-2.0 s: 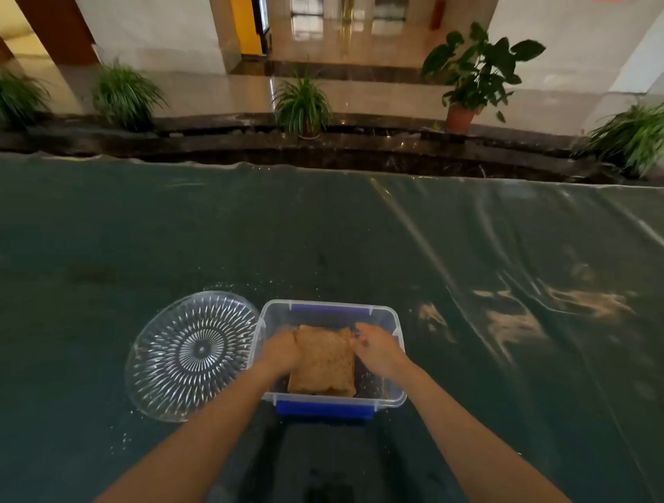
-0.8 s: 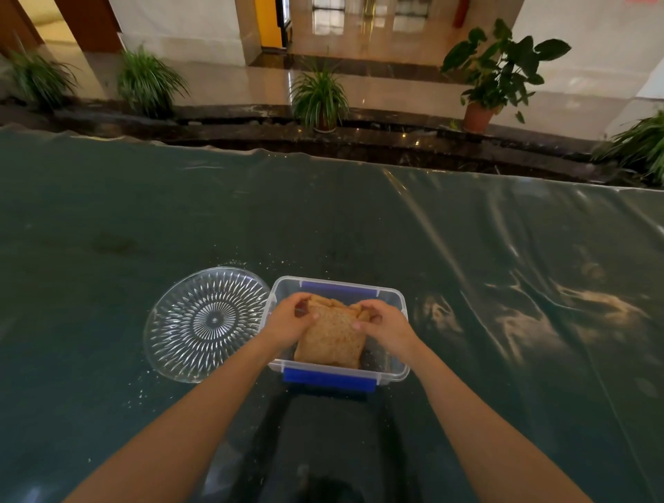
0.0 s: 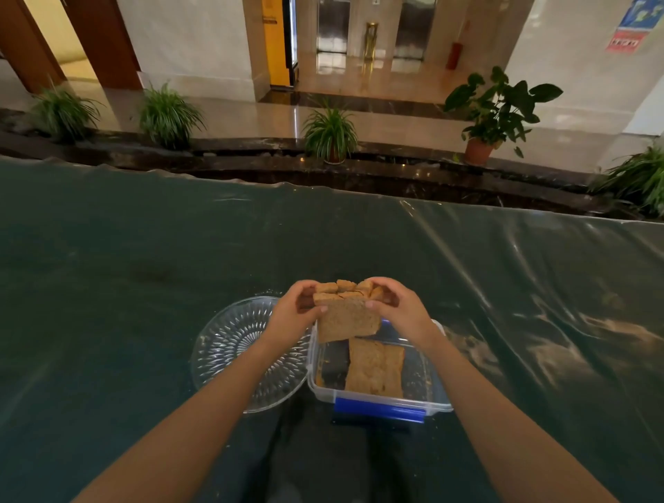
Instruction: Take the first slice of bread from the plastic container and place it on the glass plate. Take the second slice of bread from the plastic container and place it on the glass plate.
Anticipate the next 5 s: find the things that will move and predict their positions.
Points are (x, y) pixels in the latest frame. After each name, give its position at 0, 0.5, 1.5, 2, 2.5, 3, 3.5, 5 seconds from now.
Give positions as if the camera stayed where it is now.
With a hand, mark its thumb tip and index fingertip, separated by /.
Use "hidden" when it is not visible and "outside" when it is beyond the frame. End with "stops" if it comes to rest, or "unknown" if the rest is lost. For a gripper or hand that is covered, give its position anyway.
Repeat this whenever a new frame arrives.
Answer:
brown bread slices: (347, 312) (261, 325) (261, 333) stops
brown bread slices: (375, 368) (375, 368) (375, 368) (375, 368) (375, 368) (378, 370) (380, 369) (336, 311)
left hand: (325, 307)/(323, 288) (243, 309)/(241, 298) (241, 310)/(244, 307) (298, 282)/(299, 290) (352, 324)/(351, 327) (363, 344)/(364, 353) (370, 340)/(359, 342) (319, 286)/(311, 277)
right hand: (365, 304)/(363, 284) (277, 308)/(281, 299) (275, 327)/(293, 299) (327, 308)/(334, 290) (394, 342)/(394, 337) (398, 354)/(399, 352) (399, 357)/(397, 352) (359, 293)/(364, 278)

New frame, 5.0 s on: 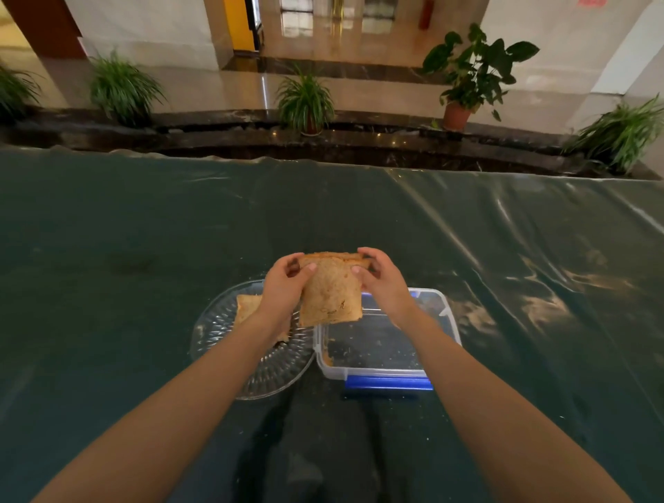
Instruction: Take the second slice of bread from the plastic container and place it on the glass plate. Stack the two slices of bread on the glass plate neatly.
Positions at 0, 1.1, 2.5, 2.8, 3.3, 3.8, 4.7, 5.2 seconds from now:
brown bread slices: (332, 289) (254, 324) (250, 311) (249, 312) (248, 324) (245, 323) (245, 337) (247, 348)
left hand: (311, 265)/(302, 257) (233, 307)/(225, 295) (236, 306)/(235, 297) (232, 308)/(234, 294) (234, 318)/(232, 304) (229, 322)/(230, 316) (226, 336)/(220, 322) (229, 348)/(222, 333)
right hand: (353, 269)/(356, 253) (272, 302)/(286, 293) (257, 302)/(278, 292) (257, 302)/(274, 292) (257, 311)/(275, 300) (259, 313)/(274, 302) (263, 328)/(272, 319) (272, 336)/(279, 329)

